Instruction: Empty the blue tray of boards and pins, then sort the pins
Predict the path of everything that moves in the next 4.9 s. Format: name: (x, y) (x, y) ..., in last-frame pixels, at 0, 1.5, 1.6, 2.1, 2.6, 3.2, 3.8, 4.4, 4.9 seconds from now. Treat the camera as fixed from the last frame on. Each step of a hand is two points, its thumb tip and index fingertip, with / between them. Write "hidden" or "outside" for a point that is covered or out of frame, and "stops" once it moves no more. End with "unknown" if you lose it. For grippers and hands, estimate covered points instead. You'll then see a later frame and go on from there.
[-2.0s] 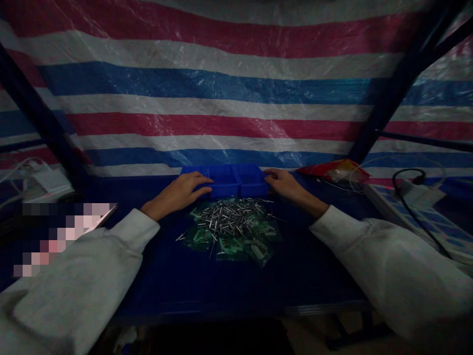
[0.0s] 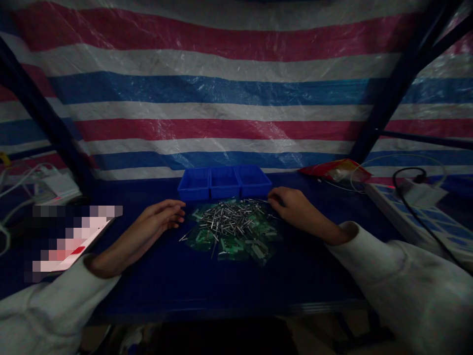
left hand: (181, 209)/(185, 205) (207, 192)/(212, 187) (203, 192)/(208, 187) (156, 241)/(169, 226) (164, 245)/(168, 230) (170, 257)/(171, 235) (172, 257)/(173, 235) (168, 255)/(173, 235) (155, 240)/(168, 220)
right hand: (270, 198)/(267, 198) (239, 198)/(238, 200) (243, 201)/(240, 200) (291, 240)/(282, 234) (293, 250)/(276, 235) (291, 250)/(288, 235) (291, 250)/(291, 236) (292, 249)/(289, 236) (300, 246)/(285, 239)

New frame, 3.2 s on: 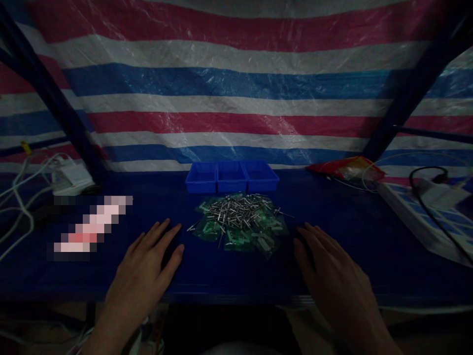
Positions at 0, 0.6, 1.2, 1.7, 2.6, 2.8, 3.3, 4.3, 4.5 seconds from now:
left hand: (178, 245)/(178, 226) (180, 246)/(181, 226) (176, 243)/(181, 225) (165, 229)/(177, 210) (228, 196)/(236, 194) (231, 199)/(237, 199) (229, 194)/(231, 196) (232, 195)/(234, 192) (233, 196)/(234, 193)
right hand: (297, 245)/(294, 231) (297, 244)/(297, 232) (298, 244)/(295, 231) (306, 241)/(291, 234) (245, 195)/(237, 198) (243, 200)/(237, 202) (241, 200)/(236, 202) (238, 192)/(239, 198) (236, 194)/(238, 198)

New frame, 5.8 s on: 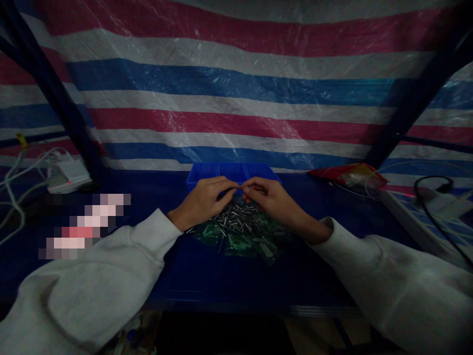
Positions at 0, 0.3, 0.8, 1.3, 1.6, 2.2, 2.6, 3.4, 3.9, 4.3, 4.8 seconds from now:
thin metal pin: (240, 187) (237, 190) (238, 192) (241, 192) (241, 184) (239, 190) (236, 184) (258, 175) hidden hidden hidden
left hand: (235, 192)/(241, 188) (237, 193)/(241, 187) (237, 191)/(238, 188) (233, 193)/(243, 190) (231, 190)/(239, 187) (233, 189)/(235, 190) (229, 188)/(228, 189) stops
right hand: (242, 189)/(240, 193) (240, 195)/(237, 196) (237, 198)/(240, 203) (239, 197)/(242, 201) (242, 194)/(245, 198) (244, 194)/(243, 196) (244, 184)/(241, 186) (262, 177)/(263, 180) (259, 176)/(263, 178) (264, 191)/(261, 192) (266, 198)/(258, 201)

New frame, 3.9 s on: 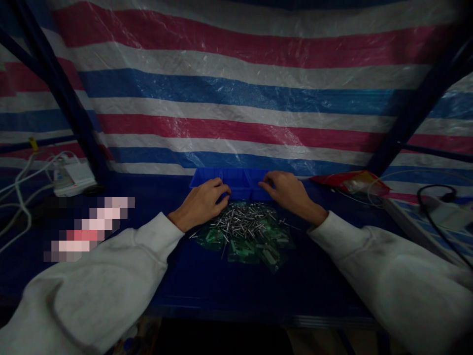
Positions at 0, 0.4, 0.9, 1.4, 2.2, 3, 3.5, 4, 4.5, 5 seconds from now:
left hand: (229, 197)/(231, 194) (229, 198)/(232, 195) (229, 198)/(232, 196) (230, 201)/(234, 198) (234, 203)/(236, 199) (240, 202)/(240, 202) (238, 203)/(246, 193) (240, 206)/(243, 200) (245, 207)/(249, 202) (237, 200)/(246, 190)
right hand: (262, 182)/(266, 184) (267, 197)/(263, 198) (268, 204)/(260, 207) (268, 206)/(258, 208) (260, 200)/(254, 202) (250, 205)/(248, 206) (245, 205)/(247, 211) (244, 207)/(245, 212) (247, 206)/(243, 207) (246, 208)/(245, 212)

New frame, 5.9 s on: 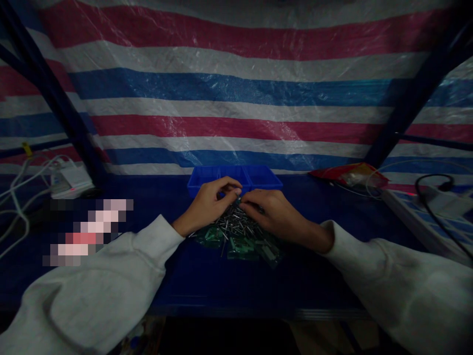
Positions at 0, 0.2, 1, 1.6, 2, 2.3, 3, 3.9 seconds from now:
thin metal pin: (239, 196) (240, 194) (240, 197) (242, 193) (245, 180) hidden hidden hidden
left hand: (241, 191)/(244, 189) (240, 186)/(244, 190) (237, 198)/(242, 194) (243, 196)/(242, 194) (236, 187)/(235, 183) (232, 193)/(235, 185) (232, 197)/(237, 194) (234, 206)/(236, 204)
right hand: (242, 206)/(244, 212) (242, 203)/(242, 208) (241, 198)/(245, 207) (241, 200)/(240, 200) (253, 185)/(252, 188) (263, 176)/(262, 176) (284, 200)/(275, 204) (248, 212)/(245, 214)

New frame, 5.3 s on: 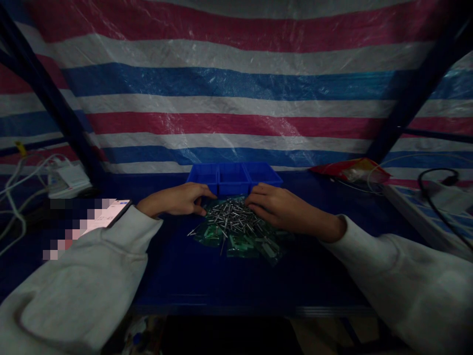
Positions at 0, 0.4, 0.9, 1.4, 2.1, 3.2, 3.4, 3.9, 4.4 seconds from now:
green circuit board in clear bag: (208, 204) (207, 204) (205, 200) (210, 192) (234, 191) (238, 186) (238, 185) (235, 190) (235, 191)
left hand: (205, 213)/(217, 200) (206, 216)/(218, 199) (205, 207)/(214, 195) (210, 192)/(210, 192) (232, 201)/(235, 175) (232, 190)/(229, 195) (232, 188)/(230, 193) (235, 194)/(229, 201) (234, 185)/(234, 191)
right hand: (251, 207)/(246, 209) (250, 208)/(247, 209) (250, 207)/(247, 209) (245, 201)/(241, 201) (240, 189)/(241, 186) (244, 188)/(252, 200) (242, 189)/(248, 200) (238, 197)/(237, 198) (233, 198)/(232, 194)

